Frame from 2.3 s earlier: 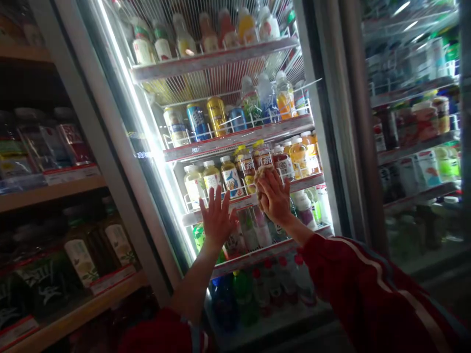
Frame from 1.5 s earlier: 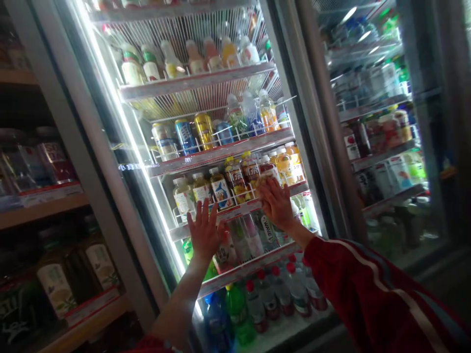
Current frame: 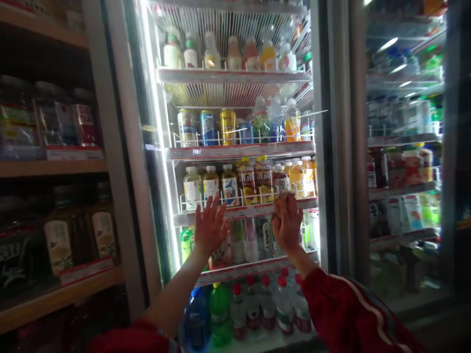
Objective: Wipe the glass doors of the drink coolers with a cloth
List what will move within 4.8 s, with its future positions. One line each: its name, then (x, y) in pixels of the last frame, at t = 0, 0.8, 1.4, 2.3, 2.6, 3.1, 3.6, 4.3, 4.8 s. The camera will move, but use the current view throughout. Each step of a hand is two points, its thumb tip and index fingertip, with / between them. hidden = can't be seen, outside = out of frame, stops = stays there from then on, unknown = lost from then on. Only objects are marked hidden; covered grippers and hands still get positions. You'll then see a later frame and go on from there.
crumpled beige cloth: (283, 203) (238, 212) (221, 221) (200, 232) (203, 237) (194, 237) (190, 244) (186, 240) (186, 240)
left hand: (226, 219)/(227, 202) (217, 240)/(221, 224) (211, 257)/(215, 238) (205, 245)/(200, 226) (207, 250)/(200, 232) (198, 254)/(195, 236) (193, 261)/(191, 242) (192, 254)/(188, 236) (191, 255)/(186, 238)
right hand: (276, 215)/(280, 198) (238, 228)/(232, 213) (221, 235)/(215, 220) (227, 233)/(227, 214) (225, 234)/(222, 217) (226, 233)/(220, 218) (227, 233)/(221, 219) stops

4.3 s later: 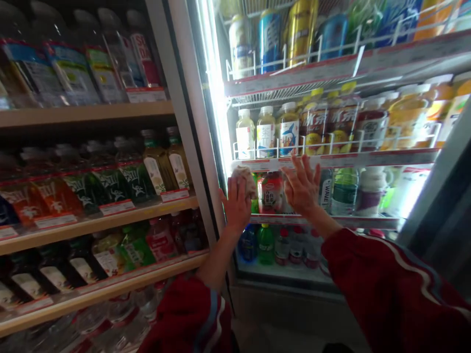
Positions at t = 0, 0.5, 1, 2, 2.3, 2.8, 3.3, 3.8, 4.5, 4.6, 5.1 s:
crumpled beige cloth: (244, 181) (244, 181) (252, 185) (252, 210) (258, 221) (257, 224) (256, 245) (257, 241) (255, 204) (253, 192) (249, 195)
left hand: (249, 194)/(246, 178) (248, 195)/(244, 179) (256, 199)/(254, 182) (254, 209)/(245, 196) (264, 224)/(257, 212) (263, 235)/(261, 231) (265, 262)/(265, 256) (261, 267)/(264, 255) (243, 260)/(241, 237) (242, 258)/(240, 235) (240, 249)/(238, 228)
right hand: (287, 181)/(280, 166) (287, 182)/(282, 167) (287, 183)/(282, 165) (260, 204)/(258, 193) (260, 216)/(260, 209) (259, 245)/(251, 228) (264, 264)/(256, 240) (268, 257)/(256, 239) (263, 216)/(247, 203) (258, 207)/(246, 192) (255, 211)/(242, 196)

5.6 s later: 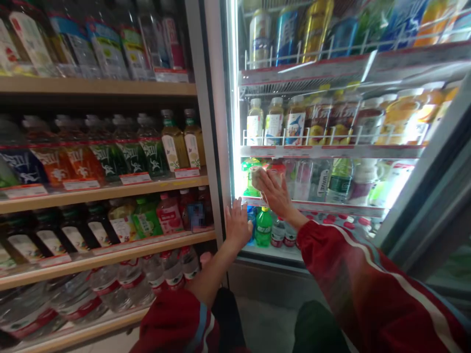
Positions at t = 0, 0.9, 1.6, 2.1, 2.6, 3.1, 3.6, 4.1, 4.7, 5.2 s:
crumpled beige cloth: (259, 178) (259, 194) (274, 217) (277, 215) (284, 222) (275, 221) (269, 218) (285, 171) (280, 188) (288, 165)
left hand: (247, 222)/(247, 204) (258, 197)/(260, 190) (267, 211)/(261, 209) (285, 223)/(284, 224) (287, 246)/(287, 235) (282, 238)/(282, 235) (276, 233)/(279, 231) (261, 223)/(260, 210) (265, 219)/(267, 200) (270, 215)/(273, 197)
right hand: (264, 192)/(255, 179) (264, 206)/(257, 188) (277, 219)/(277, 206) (284, 222)/(280, 212) (294, 223)/(293, 216) (274, 236)/(271, 215) (275, 232)/(267, 217) (282, 187)/(275, 173) (281, 203)/(274, 189) (280, 184)/(277, 170)

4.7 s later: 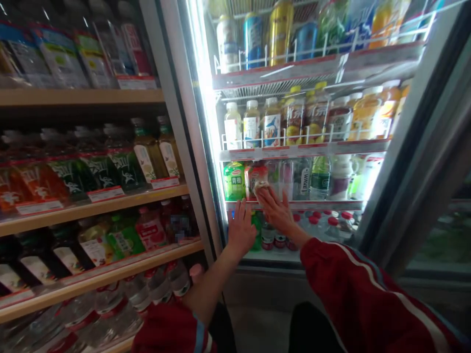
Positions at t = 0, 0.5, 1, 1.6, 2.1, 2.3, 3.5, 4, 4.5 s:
crumpled beige cloth: (261, 191) (266, 168) (286, 178) (327, 179) (357, 191) (386, 197) (295, 200) (257, 203) (228, 208)
left hand: (250, 225)/(250, 205) (254, 220)/(256, 201) (269, 202)/(278, 185) (292, 206)/(302, 190) (315, 222)/(328, 208) (317, 229)/(331, 214) (262, 229)/(268, 212) (239, 230)/(242, 212) (217, 234)/(219, 215)
right hand: (264, 206)/(255, 193) (261, 187)/(256, 173) (283, 193)/(279, 181) (317, 193)/(315, 180) (345, 204)/(349, 189) (366, 209)/(380, 195) (291, 213)/(288, 200) (259, 217)/(250, 207) (233, 220)/(222, 211)

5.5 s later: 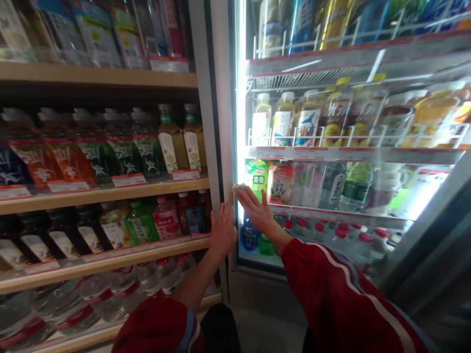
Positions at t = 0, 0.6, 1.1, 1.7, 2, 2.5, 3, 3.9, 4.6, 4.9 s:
crumpled beige cloth: (241, 192) (270, 189) (290, 187) (304, 188) (307, 189) (326, 189) (348, 189) (421, 196) outside outside
left hand: (230, 227)/(233, 207) (246, 225)/(250, 203) (263, 222)/(267, 200) (279, 221)/(284, 198) (282, 219)/(289, 198) (288, 219)/(296, 197) (295, 220)/(304, 198) (328, 222)/(343, 201) (342, 215)/(360, 192) (336, 212)/(354, 190)
right hand: (245, 206)/(234, 195) (270, 204)/(262, 189) (289, 205)/(282, 189) (299, 205)/(296, 188) (302, 204)/(299, 188) (318, 204)/(315, 189) (336, 208)/(335, 192) (393, 210)/(406, 192) (442, 206)/outside (421, 196)/(448, 176)

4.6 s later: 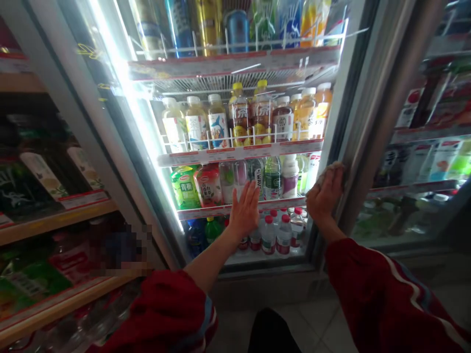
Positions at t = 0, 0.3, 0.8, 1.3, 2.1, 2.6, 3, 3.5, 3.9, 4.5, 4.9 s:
crumpled beige cloth: (335, 173) (323, 165) (279, 164) (240, 168) (185, 178) (159, 188) (149, 191) (150, 180) (170, 172) (206, 162) (238, 159)
left hand: (254, 209)/(260, 187) (249, 208)/(255, 186) (228, 208)/(230, 187) (201, 211)/(199, 190) (173, 216)/(166, 194) (160, 220)/(151, 198) (156, 222)/(146, 198) (159, 217)/(149, 194) (166, 212)/(156, 189) (186, 201)/(180, 177) (201, 197)/(198, 173)
right hand: (316, 186)/(329, 169) (302, 181)/(312, 163) (268, 181)/(272, 162) (234, 185)/(232, 166) (188, 198)/(175, 182) (166, 204)/(150, 192) (157, 208)/(141, 197) (157, 196)/(141, 185) (174, 188)/(159, 175) (206, 181)/(196, 165) (233, 176)/(228, 159)

